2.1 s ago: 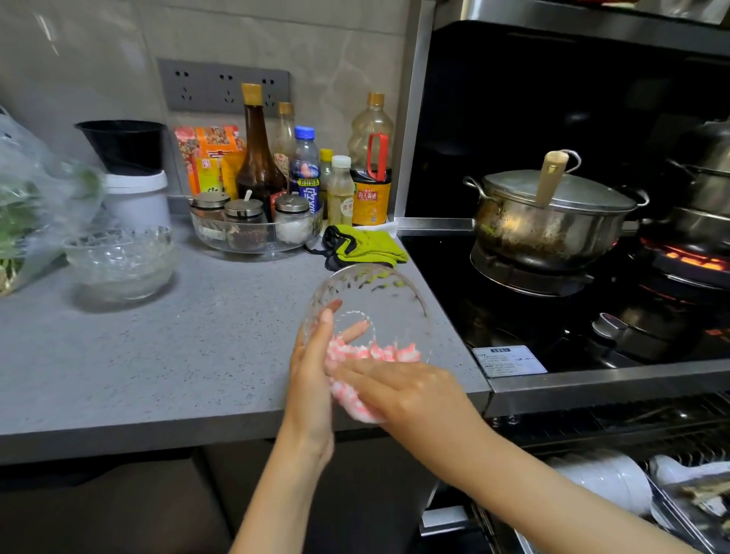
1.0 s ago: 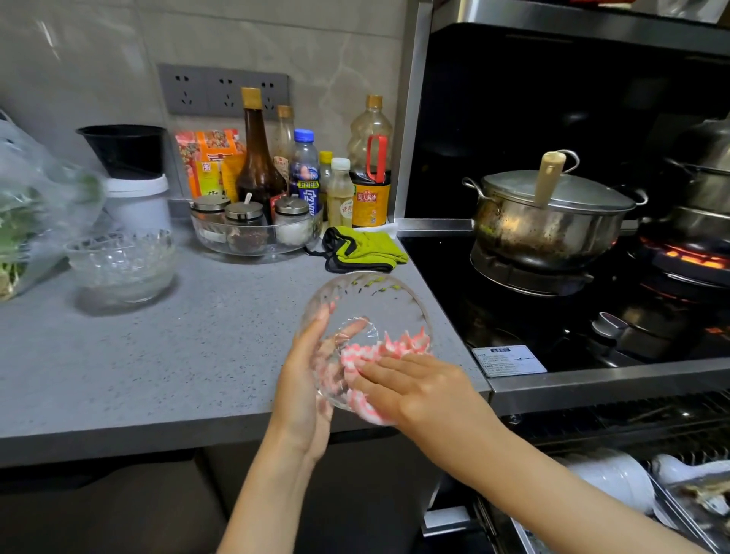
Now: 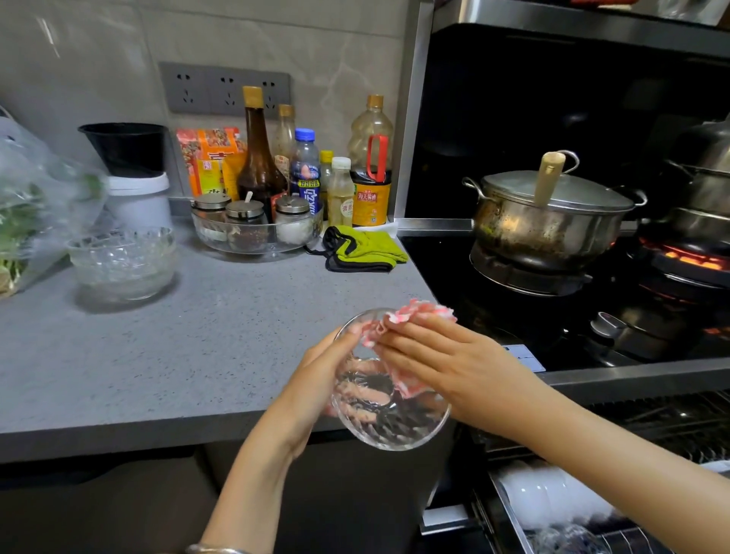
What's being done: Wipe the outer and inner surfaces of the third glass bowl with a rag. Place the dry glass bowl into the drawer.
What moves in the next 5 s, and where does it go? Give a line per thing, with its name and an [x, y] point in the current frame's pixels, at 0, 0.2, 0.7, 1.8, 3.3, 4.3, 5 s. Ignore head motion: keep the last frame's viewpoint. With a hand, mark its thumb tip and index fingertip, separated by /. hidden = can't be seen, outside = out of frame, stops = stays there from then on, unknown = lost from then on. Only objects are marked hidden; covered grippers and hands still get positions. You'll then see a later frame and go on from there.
patterned clear glass bowl: [389, 379] [380, 367] [381, 352] [379, 296] [357, 298] [471, 339] [692, 499]
pink and white striped rag: [408, 339] [407, 366] [375, 377] [425, 307] [385, 262] [443, 336] [443, 336]
left hand: [361, 323]/[383, 319] [356, 319]/[375, 313] [340, 316]/[362, 306] [313, 286]/[362, 283] [335, 271]/[359, 271] [422, 320]/[450, 332] [605, 483]/[589, 471]
right hand: [424, 391]/[386, 337] [398, 438]/[375, 371] [381, 461]/[355, 398] [390, 305]/[386, 296] [390, 282]/[371, 239] [513, 346]/[488, 313] [712, 493]/[683, 465]

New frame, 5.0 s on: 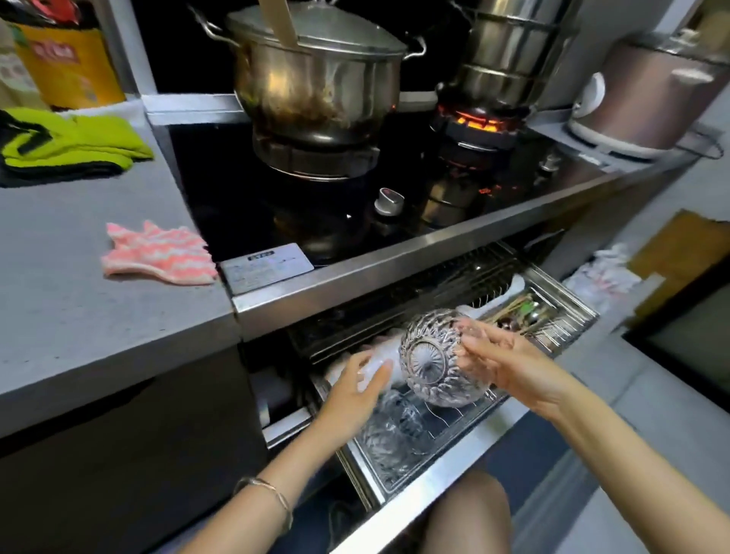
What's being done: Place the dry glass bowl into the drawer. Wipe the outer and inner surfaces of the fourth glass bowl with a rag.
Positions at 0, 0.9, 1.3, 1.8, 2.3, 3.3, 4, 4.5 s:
patterned clear glass bowl: [446, 358] [419, 410] [415, 413] [419, 412] [419, 412] hidden hidden hidden
pink and white striped rag: [160, 254] [160, 254] [160, 254] [160, 254] [160, 254] [26, 200] outside outside
left hand: [391, 361]/[383, 353] [413, 435]/[376, 376] [413, 435]/[375, 378] [403, 407]/[382, 370] [294, 322]/[300, 276] outside outside outside
right hand: [463, 344]/[449, 324] [412, 396]/[412, 399] [411, 400]/[417, 400] [422, 368]/[423, 365] [340, 307]/[334, 285] [14, 139]/[16, 170] outside outside

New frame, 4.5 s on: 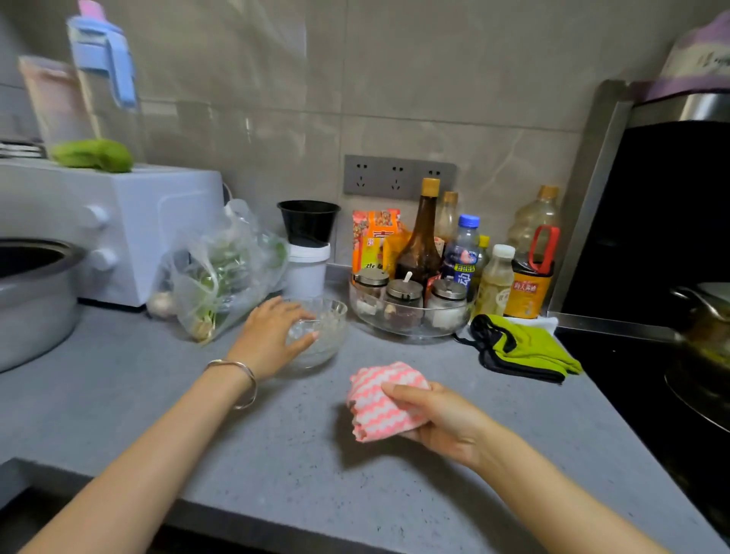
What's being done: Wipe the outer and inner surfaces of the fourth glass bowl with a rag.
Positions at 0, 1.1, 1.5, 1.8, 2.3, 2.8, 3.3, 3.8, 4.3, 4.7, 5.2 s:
pink and white striped rag: [388, 401] [562, 382] outside [716, 427] [703, 443] [729, 435] [719, 459] outside outside [722, 493] [702, 450]
patterned clear glass bowl: [310, 327] [463, 318] [674, 400] outside outside outside [723, 499] outside outside outside outside
left hand: [322, 334]/[311, 327] [461, 315]/[434, 335] [639, 370]/[631, 404] [656, 372]/[682, 442] [677, 410]/[701, 483] [686, 427]/[728, 520] [638, 411]/[686, 493] [618, 425]/[661, 536] [711, 455]/[669, 553] [641, 435]/[673, 532] [677, 459]/outside
right hand: [379, 392]/[373, 392] [583, 358]/[550, 356] outside/[679, 359] outside/[694, 371] outside/[694, 373] outside/[679, 389] outside/[698, 399] outside/[703, 467] outside/[702, 494] outside/[719, 403] outside/[651, 412]

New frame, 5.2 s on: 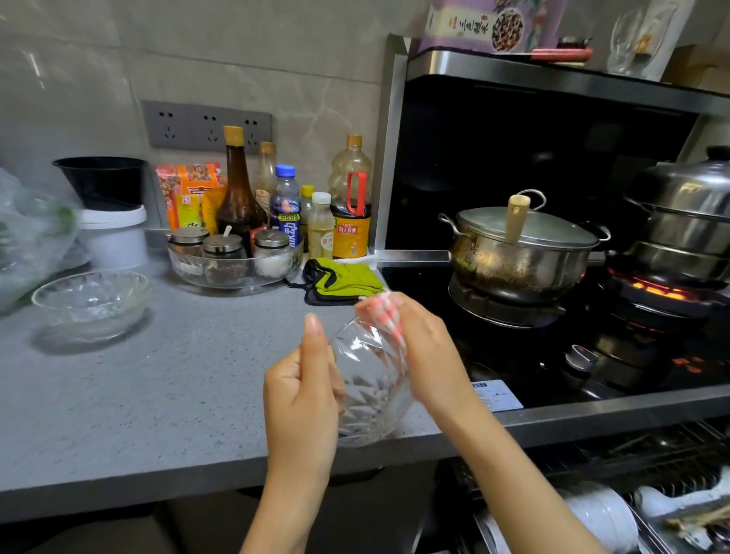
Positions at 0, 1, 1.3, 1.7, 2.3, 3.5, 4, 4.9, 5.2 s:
pink and white striped rag: [386, 320] [364, 348] [398, 338] [386, 324] [420, 335] [376, 338] [437, 360] [378, 352] [356, 359]
patterned clear glass bowl: [365, 382] [354, 383] [356, 368] [369, 385] [386, 391] [373, 394] [378, 383] [364, 392] [352, 402]
left hand: [313, 321]/[332, 394] [322, 314]/[339, 385] [289, 316]/[318, 386] [323, 321]/[326, 399] [324, 303]/[356, 376] [334, 320]/[348, 397] [313, 317]/[344, 367] [319, 320]/[342, 402] [323, 322]/[351, 389]
right hand: [382, 299]/[352, 300] [372, 342]/[352, 303] [416, 320]/[388, 279] [386, 298]/[353, 321] [403, 306]/[410, 369] [380, 315]/[354, 315] [421, 315]/[402, 353] [396, 330]/[368, 299] [361, 345]/[343, 306]

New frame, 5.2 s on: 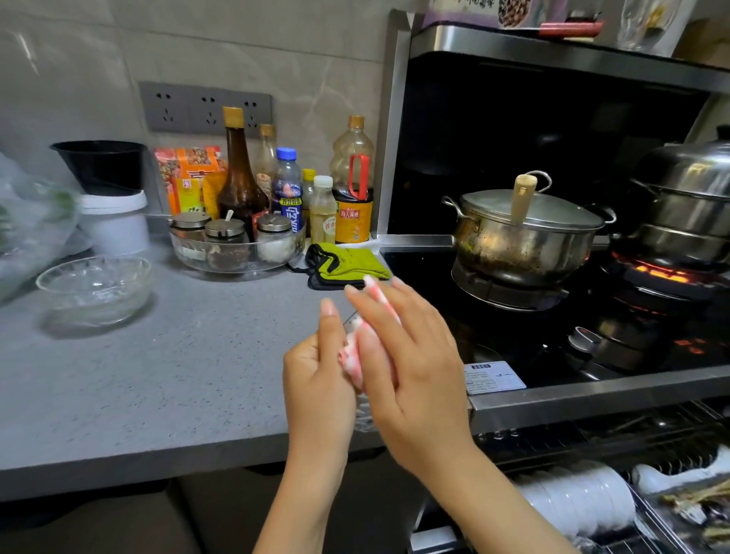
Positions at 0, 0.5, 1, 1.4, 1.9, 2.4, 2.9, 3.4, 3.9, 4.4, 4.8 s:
pink and white striped rag: [364, 337] [433, 336] [412, 331] [372, 339] [371, 327] [441, 345] [417, 336] [409, 319] [402, 320] [437, 337] [421, 342]
patterned clear glass bowl: [360, 379] [375, 365] [379, 386] [366, 381] [373, 383] [377, 365] [387, 389] [378, 365] [377, 373] [393, 379] [388, 397]
left hand: [331, 300]/[359, 368] [312, 291]/[345, 333] [359, 301]/[328, 380] [334, 304]/[354, 377] [337, 309]/[350, 381] [317, 303]/[352, 333] [368, 300]/[337, 377] [328, 297]/[344, 374] [329, 301]/[355, 358] [339, 291]/[363, 358] [361, 307]/[341, 381]
right hand: [369, 323]/[350, 286] [420, 297]/[393, 319] [402, 292]/[394, 355] [379, 320]/[359, 281] [379, 306]/[352, 296] [422, 300]/[408, 342] [413, 291]/[405, 360] [421, 295]/[386, 273] [408, 288]/[372, 302] [419, 305]/[408, 357] [425, 302]/[387, 349]

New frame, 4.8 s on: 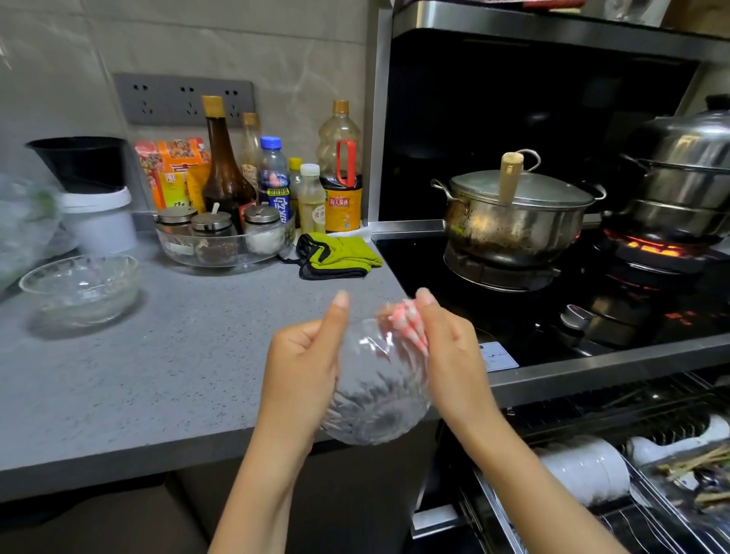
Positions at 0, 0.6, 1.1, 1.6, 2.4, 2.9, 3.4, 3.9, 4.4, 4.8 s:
pink and white striped rag: [408, 326] [393, 322] [414, 322] [421, 317] [392, 370] [365, 394] [362, 385] [354, 389] [352, 388] [359, 390]
patterned clear glass bowl: [376, 380] [361, 357] [366, 351] [383, 350] [362, 369] [350, 364] [354, 332] stops
left hand: [346, 293]/[329, 368] [302, 299]/[322, 358] [297, 292]/[318, 358] [326, 299]/[362, 321] [340, 347]/[345, 316] [301, 353]/[309, 330] [336, 330]/[334, 320] [335, 328]/[340, 312] [312, 330]/[340, 312] [338, 335]/[342, 313]
right hand: [411, 285]/[375, 334] [407, 302]/[377, 267] [403, 281]/[376, 307] [435, 284]/[428, 347] [352, 395]/[331, 355] [369, 452]/[322, 408] [348, 386]/[322, 372] [336, 396]/[317, 371] [343, 397]/[321, 381] [343, 399]/[326, 381]

